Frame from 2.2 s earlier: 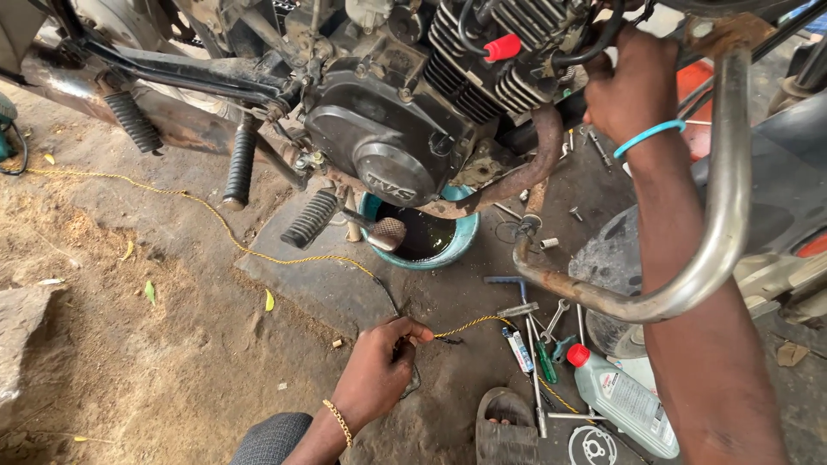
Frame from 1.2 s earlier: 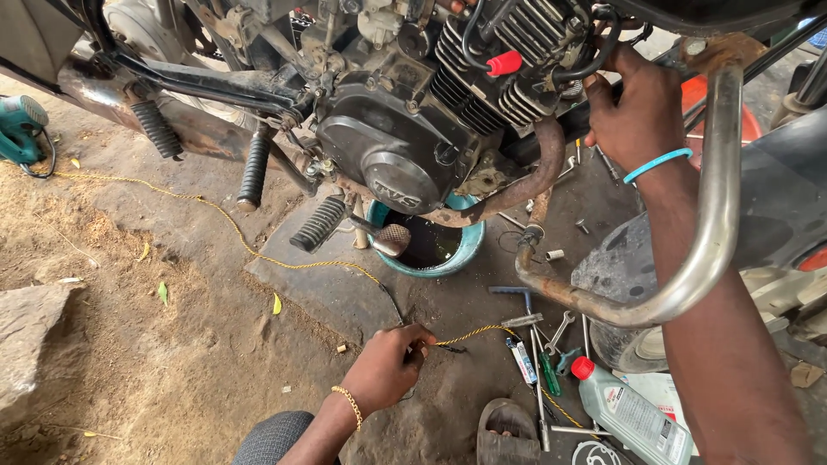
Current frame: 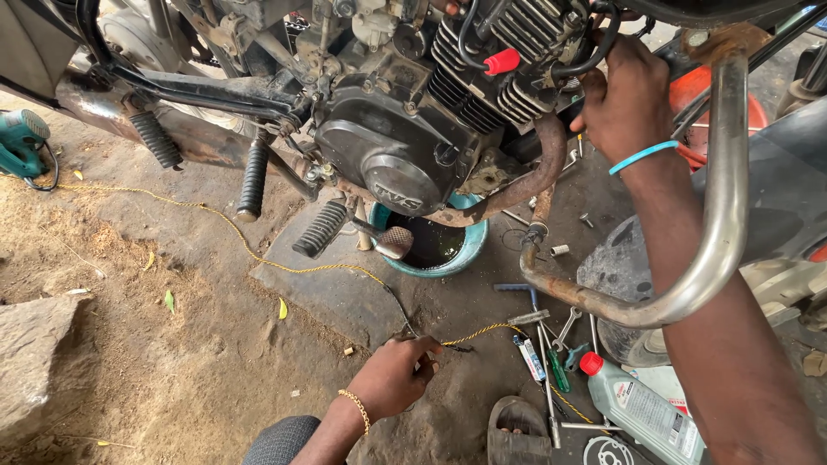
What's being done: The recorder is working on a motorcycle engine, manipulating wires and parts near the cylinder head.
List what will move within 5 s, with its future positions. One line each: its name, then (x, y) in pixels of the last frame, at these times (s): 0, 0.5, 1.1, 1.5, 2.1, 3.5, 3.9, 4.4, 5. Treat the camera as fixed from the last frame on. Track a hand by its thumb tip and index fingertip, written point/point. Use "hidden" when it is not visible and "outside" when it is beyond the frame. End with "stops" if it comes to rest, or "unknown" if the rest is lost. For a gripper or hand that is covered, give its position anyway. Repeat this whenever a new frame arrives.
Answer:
dirty grey rag: (415, 385) (415, 385) (415, 385) (415, 385) (415, 385) (415, 385) (417, 356) (545, 366) (591, 135)
left hand: (431, 367)/(437, 352) (425, 370)/(435, 352) (423, 371)/(431, 353) (426, 372)/(434, 353) (425, 382)/(435, 362) (419, 337)/(420, 342) (393, 310)/(400, 314) (458, 343)/(453, 341) (436, 329)/(433, 332)
right hand: (587, 71)/(583, 43) (592, 77)/(584, 54) (593, 66)/(584, 62) (594, 73)/(581, 55) (580, 68)/(572, 54) (604, 125)/(610, 128) (538, 350)/(571, 342) (558, 368)/(551, 350) (593, 141)/(598, 117)

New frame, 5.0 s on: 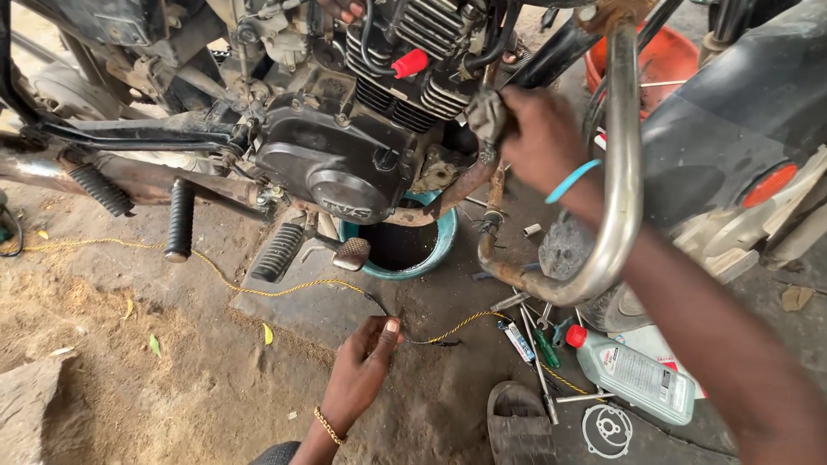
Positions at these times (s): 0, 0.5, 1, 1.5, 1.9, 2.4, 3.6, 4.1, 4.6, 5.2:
dirty grey rag: (486, 116) (493, 90) (482, 95) (475, 107) (456, 135) (417, 275) (396, 325) (430, 352) (445, 401) (436, 393)
left hand: (393, 324)/(396, 327) (398, 332)/(399, 331) (405, 339)/(409, 342) (409, 342)/(414, 350) (407, 337)/(411, 340) (444, 368)/(410, 292) (406, 328)/(391, 301) (436, 361)/(435, 328) (438, 414)/(450, 391) (429, 409)/(446, 385)
right hand: (505, 121)/(505, 98) (502, 89)/(507, 74) (492, 107)/(503, 89) (487, 124)/(502, 116) (477, 142)/(494, 129) (431, 266)/(430, 256) (524, 74)/(509, 79) (596, 318)/(535, 285) (543, 337)/(558, 338) (543, 331)/(513, 308)

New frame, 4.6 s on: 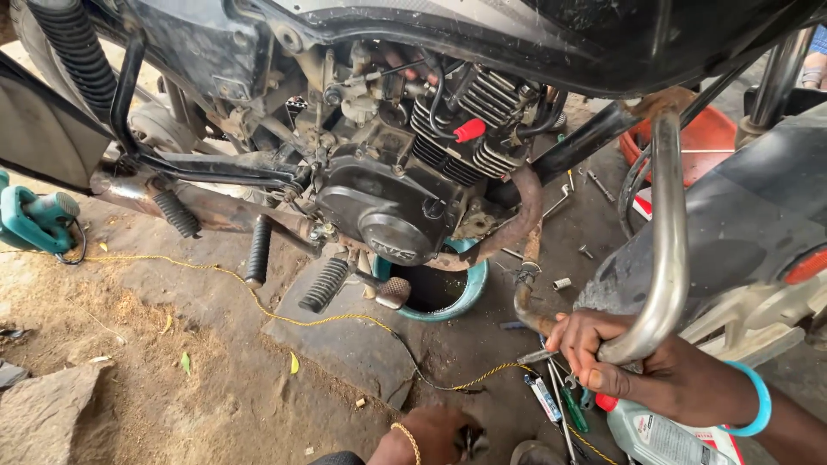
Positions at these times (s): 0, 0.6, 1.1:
right hand: (588, 377)/(600, 382) (586, 372)/(555, 349) (576, 360)/(557, 348)

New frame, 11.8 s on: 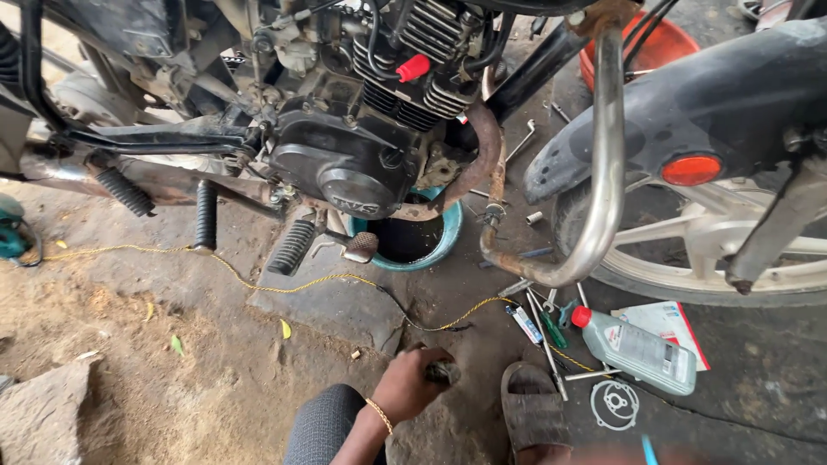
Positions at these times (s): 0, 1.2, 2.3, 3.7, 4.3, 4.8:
dirty grey rag: (439, 372) (376, 398) (399, 401) (407, 409) stops
teal-handled screwdriver: hidden (572, 315) (516, 134) (494, 148) stops
left hand: (449, 383)/(449, 360) (381, 417)/(396, 378) (405, 402)/(414, 383) (409, 404)/(423, 388) (403, 401)/(421, 390) (402, 409)/(420, 392)

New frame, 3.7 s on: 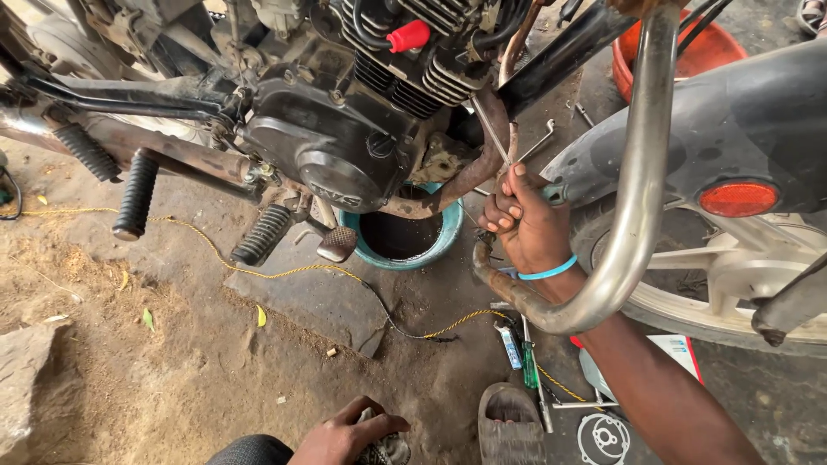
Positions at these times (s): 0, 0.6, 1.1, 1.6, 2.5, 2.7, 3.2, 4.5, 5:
teal-handled screwdriver: (513, 165) (510, 170) (511, 172) (512, 171) (506, 164) (549, 173) (524, 167) (518, 179) (522, 199)
left hand: (387, 444)/(406, 424) (382, 439)/(403, 426) (379, 449)/(402, 429) (383, 450)/(407, 431) (400, 452)/(415, 432) (394, 448)/(409, 428) (390, 451)/(404, 431) (380, 433)/(391, 425) (378, 430)/(388, 421)
right hand: (522, 165)/(512, 194) (510, 175)/(503, 201) (502, 178)/(500, 198) (506, 173)/(508, 200) (513, 173)/(511, 197) (546, 182)/(542, 193) (514, 169)/(507, 184) (500, 177)/(497, 180) (488, 183)/(492, 182)

